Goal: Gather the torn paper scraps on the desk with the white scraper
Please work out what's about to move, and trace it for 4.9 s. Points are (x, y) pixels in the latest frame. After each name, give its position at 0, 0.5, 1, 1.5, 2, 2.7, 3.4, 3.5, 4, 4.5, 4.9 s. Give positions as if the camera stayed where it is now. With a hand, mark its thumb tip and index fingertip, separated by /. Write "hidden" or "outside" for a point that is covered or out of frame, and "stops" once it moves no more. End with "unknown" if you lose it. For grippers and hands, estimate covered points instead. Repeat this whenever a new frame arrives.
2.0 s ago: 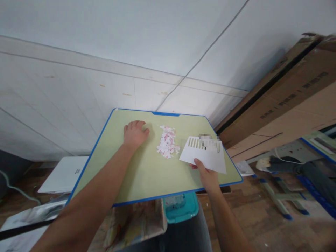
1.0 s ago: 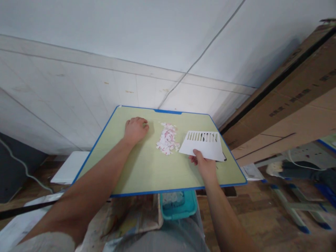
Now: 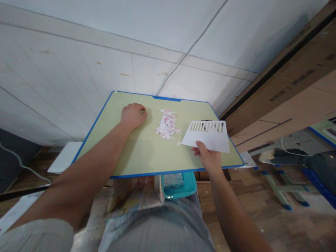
white slotted plastic scraper: (206, 136) (206, 140) (199, 145) (199, 145) (198, 146) (202, 134) (197, 142) (196, 144) (195, 144) (195, 145) (217, 138)
right hand: (196, 139)/(196, 145) (195, 146)/(196, 154) (195, 155)/(198, 157) (193, 155)/(197, 158) (193, 156)/(197, 158) (191, 140)/(192, 147) (189, 151)/(192, 159) (188, 154)/(190, 158) (188, 155)/(192, 158) (188, 155)/(192, 158) (205, 142)/(205, 145)

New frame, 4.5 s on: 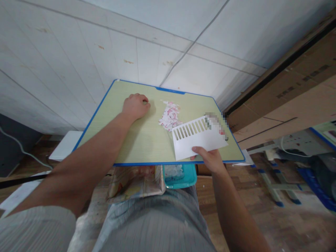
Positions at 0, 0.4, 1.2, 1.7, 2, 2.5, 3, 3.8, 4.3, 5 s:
white slotted plastic scraper: (198, 137) (220, 132) (206, 132) (205, 139) (203, 141) (203, 141) (205, 138) (200, 122) (203, 136) (208, 137)
right hand: (190, 146)/(194, 151) (207, 135)/(208, 138) (196, 139)/(199, 147) (196, 146)/(199, 152) (194, 148)/(198, 153) (193, 148)/(198, 154) (196, 145)/(200, 155) (189, 127)/(190, 133) (195, 144)/(198, 154) (198, 143)/(199, 153)

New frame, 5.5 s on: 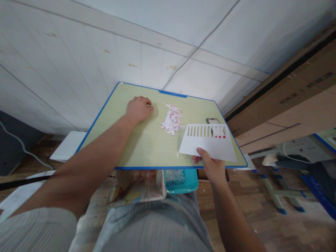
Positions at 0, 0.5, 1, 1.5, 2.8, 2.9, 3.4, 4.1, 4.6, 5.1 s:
white slotted plastic scraper: (207, 141) (201, 141) (200, 143) (201, 143) (212, 127) (212, 126) (213, 125) (216, 131) stops
right hand: (197, 147)/(197, 155) (192, 149)/(195, 158) (191, 152)/(195, 156) (193, 150)/(196, 157) (200, 130)/(201, 135) (200, 128)/(200, 134) (200, 127)/(200, 132) (203, 133)/(204, 138) stops

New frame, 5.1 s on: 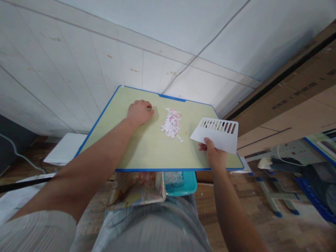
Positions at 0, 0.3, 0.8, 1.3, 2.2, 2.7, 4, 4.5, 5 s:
white slotted plastic scraper: (216, 135) (217, 136) (208, 141) (210, 127) (199, 144) (193, 147) (192, 150) (198, 146) (198, 147)
right hand: (204, 136)/(203, 143) (204, 138)/(204, 145) (198, 146)/(198, 155) (200, 131)/(199, 138) (188, 150)/(189, 160) (181, 152)/(183, 164) (179, 156)/(183, 171) (185, 152)/(186, 161) (185, 153)/(187, 166)

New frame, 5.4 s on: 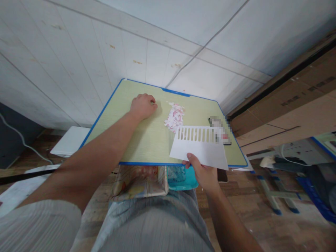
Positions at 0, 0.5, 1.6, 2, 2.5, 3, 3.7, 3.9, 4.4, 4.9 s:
white slotted plastic scraper: (199, 146) (198, 147) (191, 146) (189, 147) (225, 138) (216, 134) (219, 136) (212, 137) (194, 143) (195, 145)
right hand: (186, 151)/(188, 166) (185, 154)/(188, 167) (179, 153)/(181, 167) (179, 156)/(180, 167) (211, 138)/(209, 143) (204, 135)/(201, 144) (204, 138)/(203, 149) (201, 143)/(201, 151) (184, 150)/(185, 164) (183, 151)/(184, 165)

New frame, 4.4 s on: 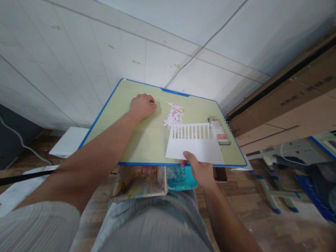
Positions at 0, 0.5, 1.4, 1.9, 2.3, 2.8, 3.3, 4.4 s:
white slotted plastic scraper: (193, 143) (194, 145) (187, 146) (219, 137) (211, 135) (207, 134) (203, 133) (211, 134)
right hand: (183, 150)/(185, 164) (183, 152)/(184, 165) (177, 155)/(177, 166) (205, 136)/(202, 146) (198, 138)/(197, 145) (194, 138)/(193, 150) (191, 138)/(189, 151) (197, 136)/(194, 148)

